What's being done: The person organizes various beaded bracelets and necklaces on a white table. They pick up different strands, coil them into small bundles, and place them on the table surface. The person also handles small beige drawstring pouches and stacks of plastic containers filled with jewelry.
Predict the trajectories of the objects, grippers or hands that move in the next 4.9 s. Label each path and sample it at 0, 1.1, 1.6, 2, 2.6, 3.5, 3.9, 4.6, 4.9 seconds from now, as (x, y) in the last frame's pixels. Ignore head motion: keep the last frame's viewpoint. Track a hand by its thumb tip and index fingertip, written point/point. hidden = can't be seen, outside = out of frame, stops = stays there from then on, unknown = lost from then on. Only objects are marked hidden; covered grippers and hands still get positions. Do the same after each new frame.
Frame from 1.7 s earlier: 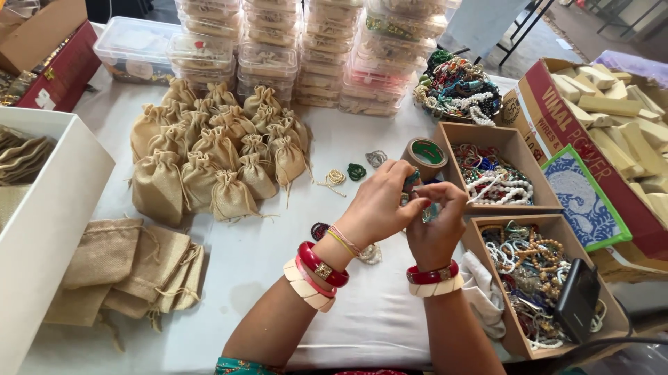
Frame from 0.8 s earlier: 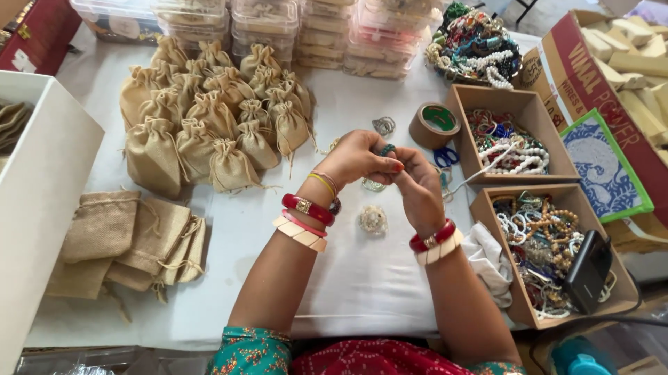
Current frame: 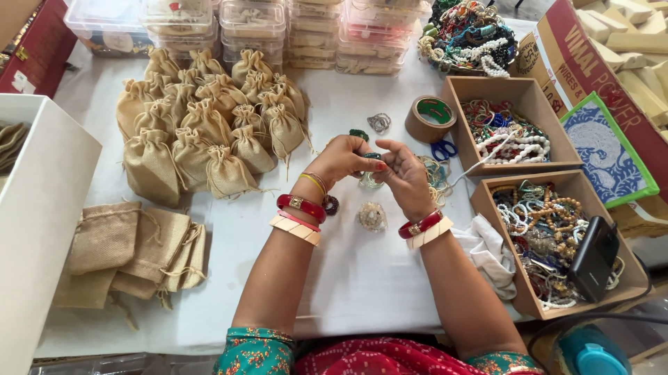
dark teal bead strand: (371, 157) (366, 161) (319, 166) (330, 164) stops
dark gold bead strand: (420, 183) (420, 183) (420, 183) (420, 183) (414, 171) (501, 141) (507, 150) (454, 151) (450, 154)
left hand: (383, 165)/(370, 162) (362, 159)/(364, 156) (312, 167)/(306, 159) (312, 176)/(298, 158) (386, 162)/(377, 153) (408, 159)/(415, 164) (374, 128)/(386, 115) (408, 151)/(409, 145) (409, 158)/(408, 152)
right hand: (378, 164)/(378, 145) (380, 158)/(375, 157) (378, 168)/(376, 160) (403, 160)/(403, 153) (405, 173)/(405, 173) (593, 158)/(606, 145) (568, 149)/(569, 145) (425, 150)/(429, 145) (421, 153)/(424, 148)

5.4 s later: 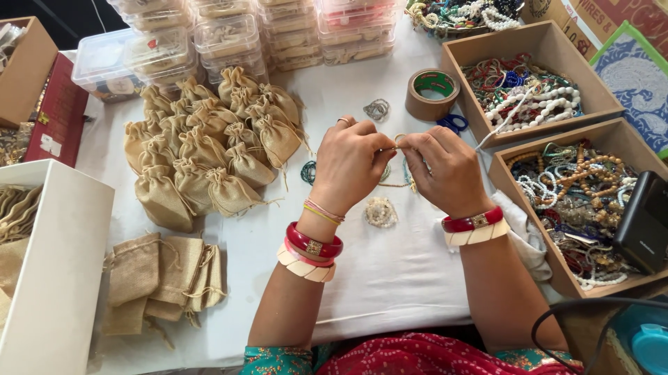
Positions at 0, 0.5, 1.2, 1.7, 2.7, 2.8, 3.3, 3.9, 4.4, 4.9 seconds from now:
dark gold bead strand: (397, 161) (401, 163) (399, 163) (369, 153) (392, 163) (392, 159) (382, 132) (400, 143) (393, 134) (384, 116)
left hand: (393, 152)/(390, 150) (401, 153)/(395, 155) (402, 154)/(396, 154) (357, 112)/(372, 120) (385, 158)/(392, 151) (391, 161)/(395, 153) (382, 133)/(387, 121) (396, 156)/(394, 145) (383, 135)/(392, 135) (378, 121)/(387, 114)
right hand: (406, 147)/(407, 141) (413, 137)/(418, 148) (408, 134)/(416, 154) (377, 160)/(381, 158) (392, 144)/(401, 143) (398, 139)/(404, 140) (383, 152)/(384, 144) (403, 140)/(417, 125) (398, 156)/(395, 146) (399, 143)/(402, 132)

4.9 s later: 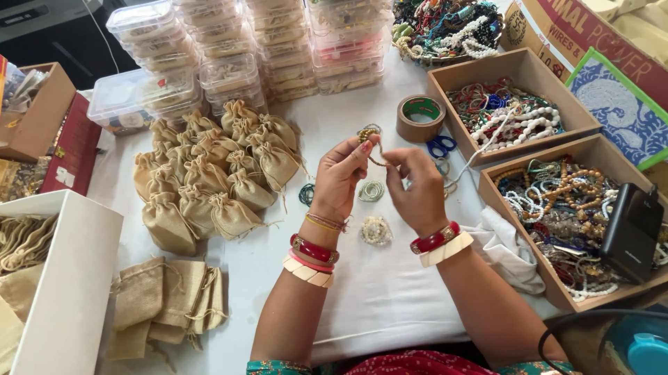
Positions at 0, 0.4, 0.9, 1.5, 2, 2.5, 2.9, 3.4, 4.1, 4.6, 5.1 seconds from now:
dark gold bead strand: (371, 141) (387, 163) (373, 170) (365, 183) (336, 202) stops
cream bead strand: (446, 179) (446, 179) (446, 179) (446, 179) (446, 179) (446, 179) (446, 179) (413, 195) (391, 185) (370, 170) (381, 156)
left hand: (367, 146)/(375, 139) (386, 164)/(385, 165) (384, 177)/(377, 178) (371, 182)/(359, 173) (320, 153)/(310, 148) (344, 181)/(342, 177) (353, 205)/(350, 202) (378, 170)/(374, 163) (408, 176)/(401, 163) (369, 151)/(358, 149) (354, 153)/(349, 151)
right hand: (388, 165)/(390, 155) (396, 162)/(400, 146) (385, 174)/(380, 159) (376, 182)/(369, 174) (346, 201)/(345, 194) (361, 185)/(354, 176) (422, 153)/(419, 146) (410, 185)/(414, 181) (406, 172)/(406, 165) (400, 183)/(388, 185) (434, 144)/(423, 150)

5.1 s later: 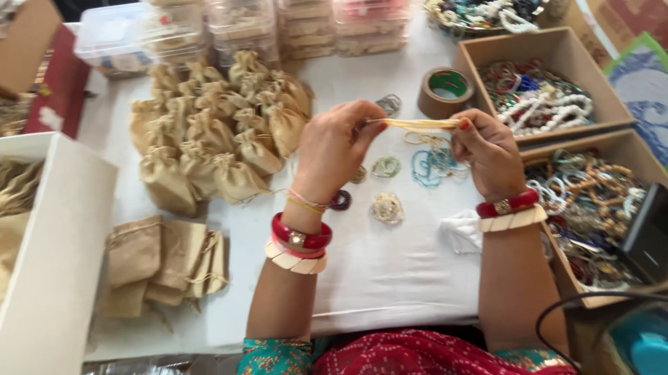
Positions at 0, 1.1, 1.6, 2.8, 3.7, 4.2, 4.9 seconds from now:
cream bead strand: (422, 124) (447, 148) (413, 160) (379, 162) (416, 173) (404, 170) (377, 156)
left hand: (384, 119)/(377, 117) (391, 129)/(392, 111) (405, 151)/(409, 135) (392, 117)/(408, 133) (423, 148)/(423, 136) (418, 142)/(412, 136) (385, 118)/(393, 120)
right hand: (465, 119)/(451, 126) (472, 121)/(470, 103) (429, 143)/(413, 119) (404, 148)/(398, 149) (441, 128)/(432, 128) (428, 135)/(427, 130) (450, 129)/(453, 111)

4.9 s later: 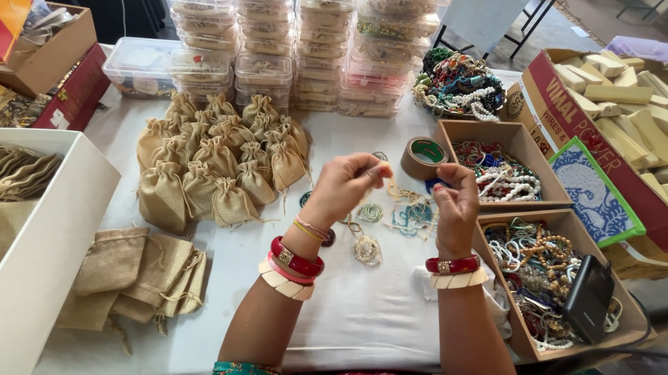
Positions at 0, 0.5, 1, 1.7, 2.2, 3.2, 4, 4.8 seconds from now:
cream bead strand: (390, 179) (409, 175) (441, 217) (418, 193) (445, 191) (373, 175) (409, 196) (408, 190)
left hand: (383, 168)/(389, 171) (376, 156)/(390, 169) (394, 192)/(397, 196) (424, 199)/(430, 181) (413, 209)/(416, 213) (370, 145)/(387, 142) (396, 178)/(393, 177) (403, 182)/(412, 190)
right hand: (434, 185)/(437, 171) (431, 181)/(417, 190) (478, 171)/(469, 177) (433, 184)/(433, 179) (479, 172)/(477, 170) (377, 206)/(378, 203) (415, 197)/(409, 198) (421, 199)/(419, 196)

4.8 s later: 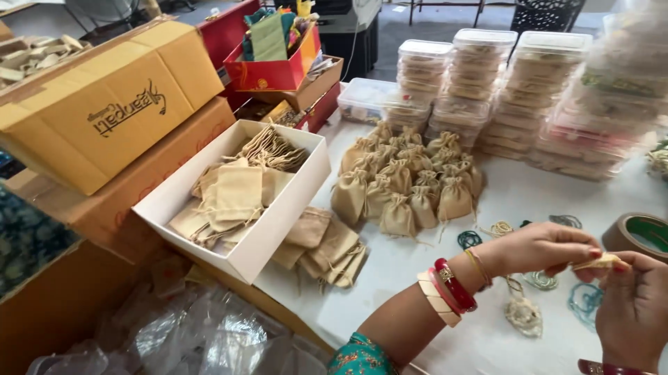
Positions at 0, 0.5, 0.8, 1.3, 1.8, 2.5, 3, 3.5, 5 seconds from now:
cream bead strand: (597, 262) (581, 261) (573, 260) (559, 259) (572, 258) (558, 248) (450, 274) (410, 268) (410, 259)
light blue bead strand: (586, 304) (586, 304) (586, 304) (586, 304) (586, 304) (586, 304) (586, 304) (586, 304) (557, 284)
left hand: (592, 249)/(603, 264) (586, 258)/(579, 256) (589, 254)/(593, 258) (564, 246)/(570, 255) (568, 242)/(559, 246) (561, 256)/(562, 240) (445, 269)/(443, 263) (405, 260)/(402, 249) (548, 286)/(545, 278)

